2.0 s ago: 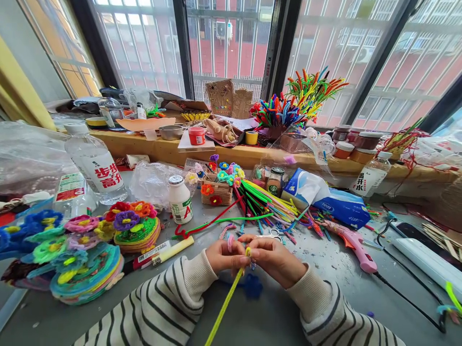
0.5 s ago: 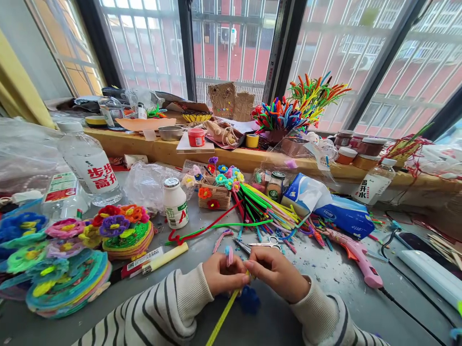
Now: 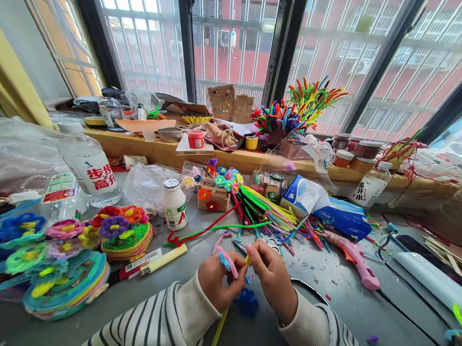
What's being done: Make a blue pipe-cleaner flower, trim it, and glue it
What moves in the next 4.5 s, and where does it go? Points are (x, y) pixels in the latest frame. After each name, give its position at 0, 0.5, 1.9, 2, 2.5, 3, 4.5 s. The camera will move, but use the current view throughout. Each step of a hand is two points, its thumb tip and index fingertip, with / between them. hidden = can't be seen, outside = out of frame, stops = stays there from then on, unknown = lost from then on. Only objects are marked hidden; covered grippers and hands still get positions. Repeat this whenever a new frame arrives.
long yellow pipe cleaner: (224, 313) (217, 321) (211, 332) (211, 332) hidden hidden (222, 278)
left hand: (246, 270)/(246, 275) (242, 269)/(244, 268) (247, 274)/(247, 274) (247, 274)/(247, 273) (245, 272)/(244, 280) (246, 279)/(245, 283) (241, 257)/(241, 263)
right hand: (249, 248)/(253, 264) (252, 242)/(252, 260) (244, 258)/(252, 274) (245, 257)/(253, 273) (246, 256)/(257, 273) (246, 261)/(257, 278) (257, 241)/(254, 244)

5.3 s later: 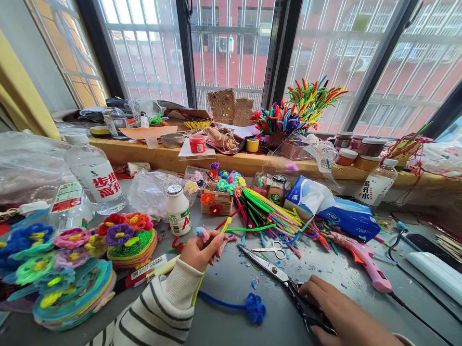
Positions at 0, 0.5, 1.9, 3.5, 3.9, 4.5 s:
long yellow pipe cleaner: (208, 261) (212, 265) (221, 274) (213, 282) (211, 283) (209, 286)
large black-handled scissors: (287, 282) (288, 284) hidden hidden (271, 285) (264, 286)
left hand: (224, 234)/(227, 240) (228, 239)/(226, 233) (242, 248)/(243, 259) (238, 253)/(241, 261) stops
right hand: (323, 325)/(302, 305) (313, 313)/(312, 308) unknown

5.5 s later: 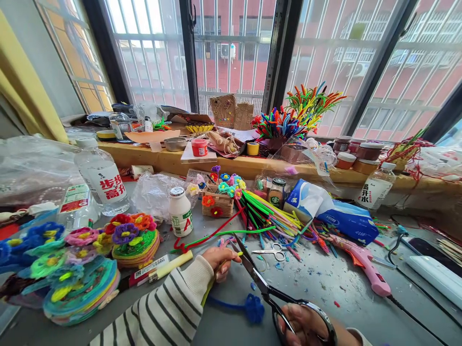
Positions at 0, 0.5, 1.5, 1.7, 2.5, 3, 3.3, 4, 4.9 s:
long yellow pipe cleaner: (209, 288) (207, 294) (216, 277) (214, 279) (214, 287) (212, 293) (208, 293) (206, 258) (198, 232)
large black-handled scissors: (264, 288) (269, 288) (280, 288) (281, 294) (273, 292) (269, 289) (264, 283) (285, 276) (302, 274)
left hand: (237, 253)/(240, 262) (241, 257)/(243, 266) (240, 251)/(238, 258) (241, 250)/(238, 255) (244, 255)/(242, 262) (245, 259)/(243, 266) (243, 255)/(242, 263) (225, 234)/(224, 237) (261, 264)/(260, 262)
right hand: (291, 300)/(280, 332) (330, 311)/(284, 336) (339, 320)/(292, 327) (356, 331)/(295, 339) (344, 327)/(283, 340) (320, 315)/(279, 339) (294, 302)/(280, 332) (305, 300)/(295, 315) (314, 301)/(309, 291)

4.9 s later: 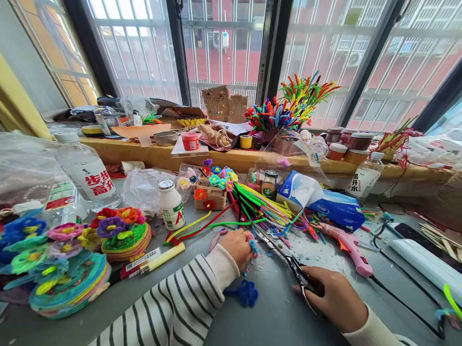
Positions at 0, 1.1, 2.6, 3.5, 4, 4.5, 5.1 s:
left hand: (252, 253)/(251, 252) (238, 238)/(231, 231) (241, 242)/(237, 243) (239, 239)/(237, 239) (236, 237)/(234, 239) (238, 240)/(235, 244) (235, 235)/(233, 239)
right hand: (301, 285)/(297, 277) (236, 241)/(233, 237) (241, 240)/(238, 239) (248, 240)/(244, 244) (362, 272)/(364, 261) (357, 265)/(359, 260) (268, 236)/(264, 233)

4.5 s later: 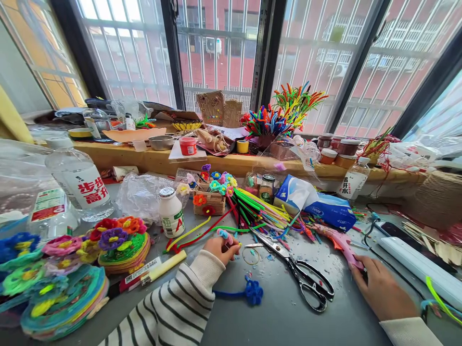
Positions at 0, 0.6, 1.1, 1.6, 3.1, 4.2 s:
right hand: (352, 263)/(353, 258) (271, 239)/(267, 237) (241, 241)/(235, 240) (240, 240)/(233, 238) (243, 237)/(244, 242) (244, 238)/(245, 246)

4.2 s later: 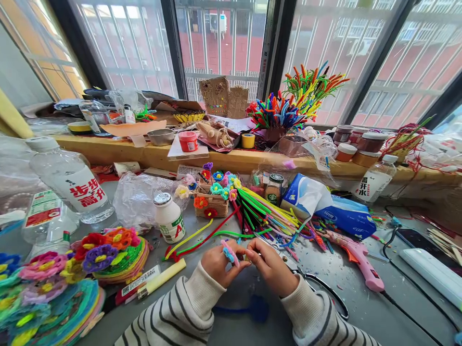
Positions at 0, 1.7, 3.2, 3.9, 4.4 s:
blue pipe-cleaner flower with stem: (258, 309) (258, 309) (256, 257) (248, 253) (244, 255)
right hand: (248, 250)/(249, 258) (248, 256)/(249, 262) (268, 256)/(259, 261) (256, 259)/(249, 255) (253, 261)/(248, 257)

